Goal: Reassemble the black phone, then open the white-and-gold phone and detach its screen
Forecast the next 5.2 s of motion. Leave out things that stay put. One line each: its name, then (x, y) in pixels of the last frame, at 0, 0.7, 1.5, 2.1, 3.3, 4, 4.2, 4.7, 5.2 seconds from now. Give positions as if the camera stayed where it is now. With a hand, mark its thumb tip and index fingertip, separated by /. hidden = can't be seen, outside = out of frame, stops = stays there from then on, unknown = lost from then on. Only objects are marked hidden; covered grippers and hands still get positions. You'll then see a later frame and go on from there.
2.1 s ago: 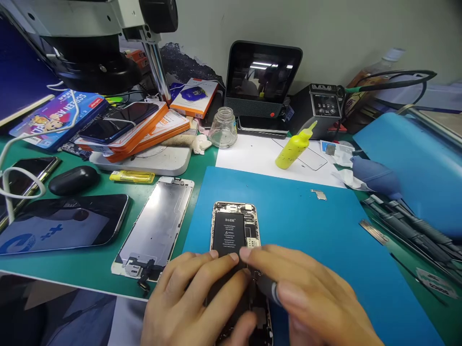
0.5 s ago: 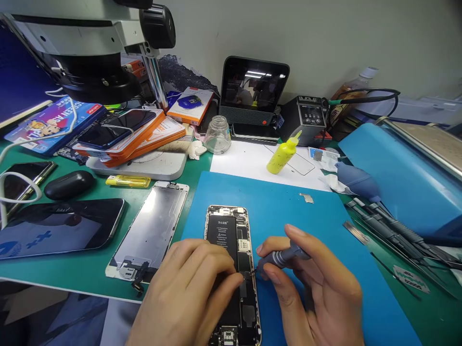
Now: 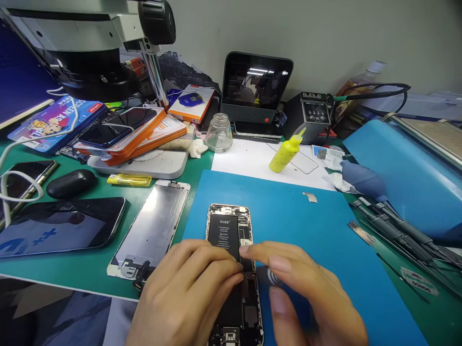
gray precision screwdriver: (273, 277) (287, 255) (313, 260) (321, 266) (426, 275) (445, 279) (443, 280) stops
small silver metal bracket: hidden hidden hidden hidden (219, 227) (311, 221) stops
left hand: (225, 273)/(239, 271) (229, 270)/(242, 268) (232, 268)/(240, 273) (236, 276)/(242, 276) (206, 235)/(205, 221) (303, 216)/(305, 221) (302, 208)/(301, 212) (305, 211)/(305, 214) (305, 216)/(307, 221)
right hand: (278, 277)/(261, 253) (276, 265)/(296, 222) (293, 258)/(322, 228) (287, 263)/(304, 229) (415, 256)/outside (451, 268)/(444, 236) (449, 271)/(448, 239) (449, 274)/(447, 240) outside/(440, 242)

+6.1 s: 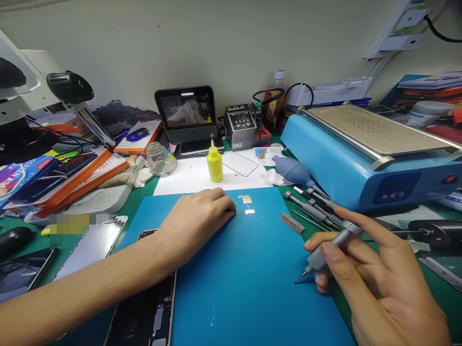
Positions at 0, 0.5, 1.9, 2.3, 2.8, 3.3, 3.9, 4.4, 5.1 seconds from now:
gray precision screwdriver: (329, 250) (329, 250) (328, 249) (327, 248) hidden hidden (216, 253) (200, 254) (177, 256)
opened white-and-gold phone body: (147, 294) (147, 294) (147, 294) (147, 294) (155, 286) (161, 280) (166, 258) (164, 257) (162, 258)
left hand: (228, 211)/(230, 213) (231, 212)/(230, 215) (228, 212)/(223, 219) (211, 218)/(213, 221) unknown
right hand: (325, 235)/(334, 208) (320, 241)/(333, 207) (317, 241)/(333, 207) (315, 241)/(332, 207) unknown

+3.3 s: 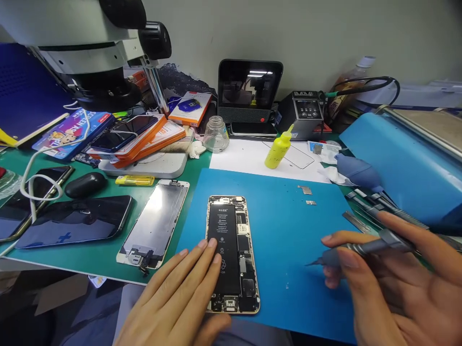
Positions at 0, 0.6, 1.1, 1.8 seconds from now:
gray precision screwdriver: hidden (314, 240) (298, 237) (276, 234)
opened white-and-gold phone body: (230, 249) (234, 231) stops
left hand: (217, 300)/(222, 260) (227, 273)/(249, 255) (221, 268)/(245, 253) (221, 266)/(239, 257)

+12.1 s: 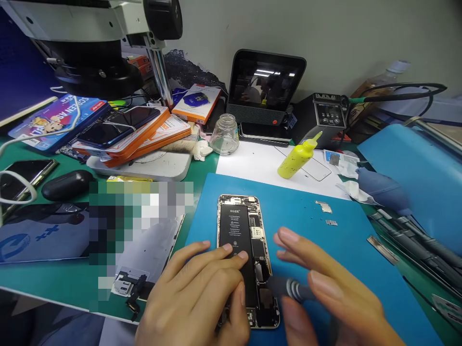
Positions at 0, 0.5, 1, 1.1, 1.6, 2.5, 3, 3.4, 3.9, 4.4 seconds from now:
gray precision screwdriver: hidden hidden (339, 268) (329, 262) (320, 251) (347, 271) (351, 272) (351, 271) (354, 273) (355, 274)
left hand: (225, 272)/(249, 277) (230, 272)/(252, 272) (229, 269)/(250, 274) (227, 269)/(248, 274) (240, 271)/(257, 265) (250, 262)/(259, 269) (245, 259)/(255, 267) (243, 257)/(254, 268) (245, 256)/(256, 266) (245, 254)/(255, 268)

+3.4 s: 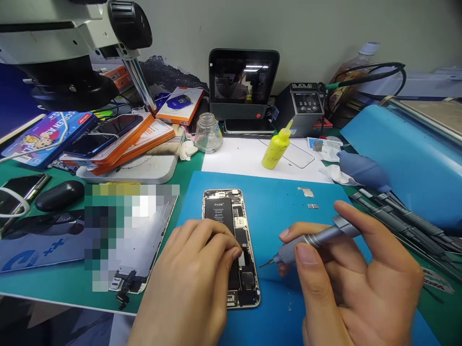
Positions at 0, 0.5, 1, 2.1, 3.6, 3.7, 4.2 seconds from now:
gray precision screwdriver: (310, 242) (311, 243) (313, 244) (277, 282) (259, 278) (258, 287) (267, 262)
right hand: (298, 240)/(329, 205) (296, 244)/(322, 206) (303, 238)/(339, 205) (261, 262)/(240, 235) (267, 264)/(233, 243) (268, 270)/(235, 248) (260, 258)/(251, 254)

